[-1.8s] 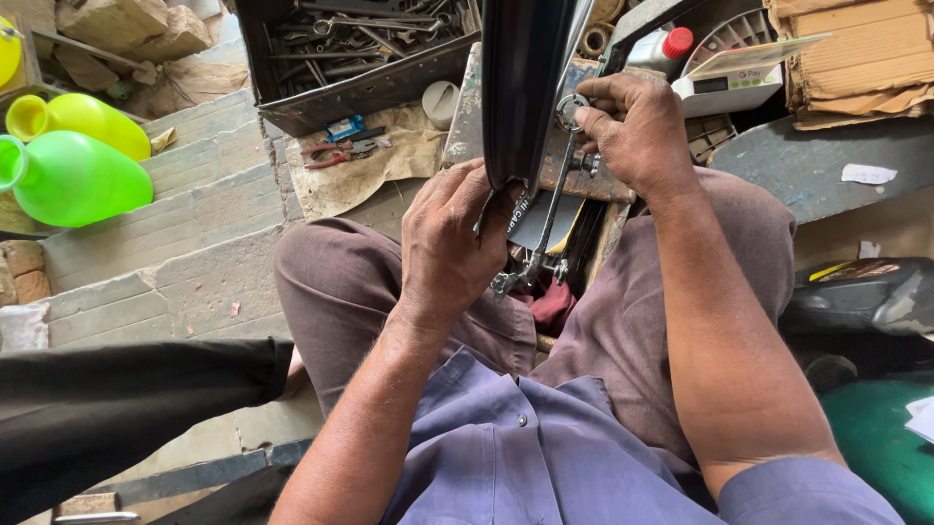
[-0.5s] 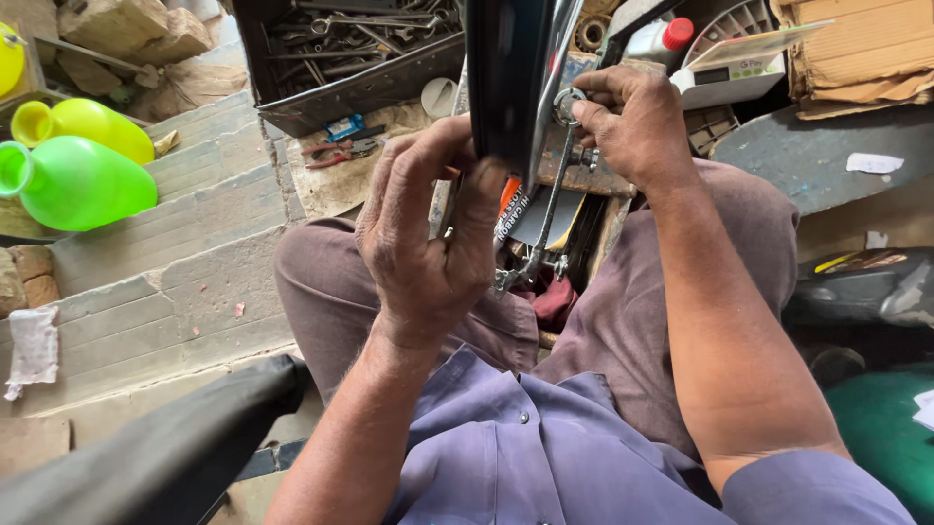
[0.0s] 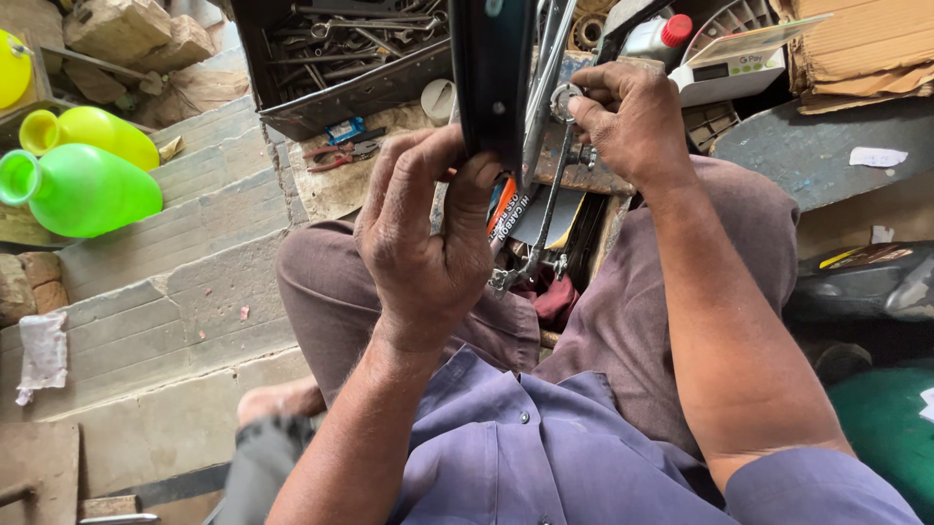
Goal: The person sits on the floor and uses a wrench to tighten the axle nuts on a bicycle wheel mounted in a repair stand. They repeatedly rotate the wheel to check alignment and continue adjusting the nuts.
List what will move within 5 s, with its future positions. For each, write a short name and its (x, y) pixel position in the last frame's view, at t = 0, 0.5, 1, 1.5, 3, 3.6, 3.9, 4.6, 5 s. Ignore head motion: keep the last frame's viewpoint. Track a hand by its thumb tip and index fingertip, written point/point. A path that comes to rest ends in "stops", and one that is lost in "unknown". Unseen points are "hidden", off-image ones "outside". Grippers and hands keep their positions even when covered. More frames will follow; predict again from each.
black bicycle wheel with spokes: (499, 80) (491, 70) (468, 58) (495, 16) outside outside outside stops
round metal spoke wrench: (565, 101) (530, 114) (518, 109) hidden hidden hidden hidden (533, 120) (540, 104)
left hand: (491, 157)/(475, 140) (477, 168)/(469, 153) (503, 108)/(513, 104) (524, 131)/(510, 116) (531, 119)/(513, 59) (513, 123)/(512, 99) (521, 145)/(526, 118) (528, 118)/(511, 110) (487, 74)/(508, 73)
right hand: (573, 99)/(573, 78) (531, 109)/(531, 82) (529, 113)/(525, 85) (540, 118)/(533, 92) (527, 112)/(526, 90) (547, 92)/(541, 90) (554, 111)/(539, 98) (538, 144)/(529, 95) (547, 103)/(544, 78)

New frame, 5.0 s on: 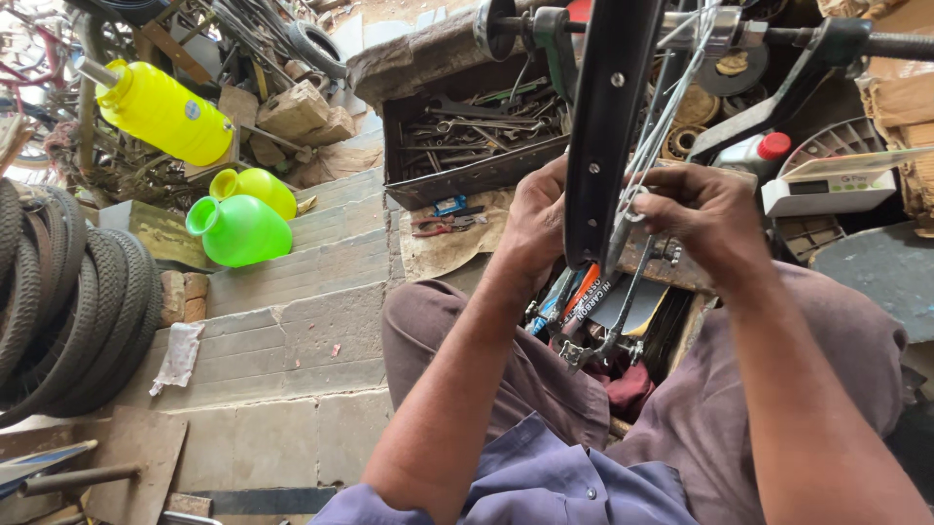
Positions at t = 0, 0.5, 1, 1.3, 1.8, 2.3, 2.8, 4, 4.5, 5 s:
black bicycle wheel with spokes: (610, 120) (612, 119) (609, 121) (604, 126) (603, 127) (607, 127) (608, 124) hidden (622, 129) (630, 153)
round metal spoke wrench: (633, 204) (617, 219) hidden hidden hidden hidden hidden (669, 205) (673, 207) (668, 199)
left hand: (590, 180)/(607, 179) (614, 202)/(617, 187) (607, 212)/(618, 189) (614, 215)/(617, 192) (614, 219)/(616, 201) (617, 223)/(608, 201) (613, 231)/(613, 194) unknown
right hand: (640, 204)/(639, 184) (630, 215)/(629, 188) (625, 217)/(617, 197) (622, 221)/(620, 201) (635, 211)/(628, 202) (632, 227)/(624, 196) (623, 237)/(620, 198) (677, 197)/(674, 183) stops

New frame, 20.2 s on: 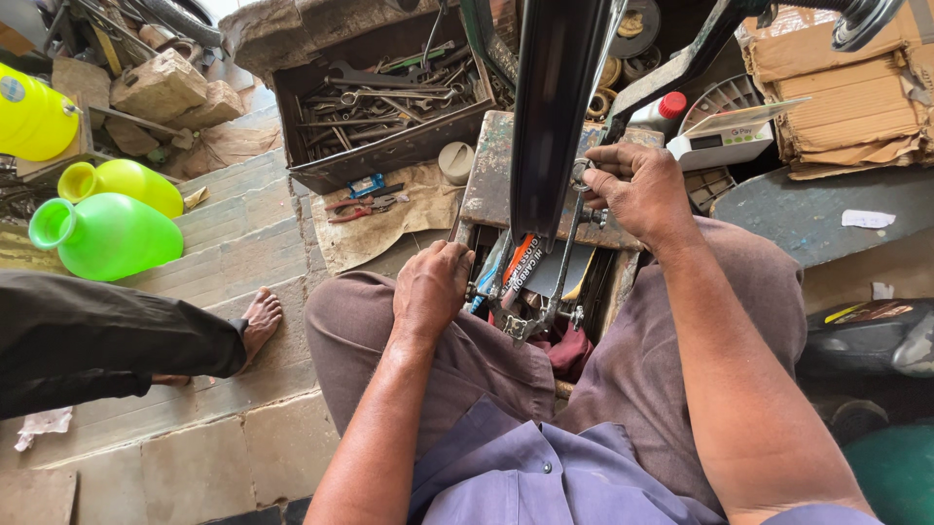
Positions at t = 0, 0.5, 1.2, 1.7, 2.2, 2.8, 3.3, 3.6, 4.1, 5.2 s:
black bicycle wheel with spokes: (556, 108) (556, 108) (556, 108) (556, 108) (556, 108) (556, 108) (553, 127) (566, 106) (573, 86) (561, 85)
left hand: (471, 255)/(465, 253) (472, 255)/(465, 255) (471, 256)/(464, 252) (470, 256)/(464, 253) (470, 256)/(465, 255) (510, 250)/(504, 224) (532, 252)/(520, 207) (549, 260)/(502, 196) (529, 260)/(513, 208) (542, 224)/(510, 180)

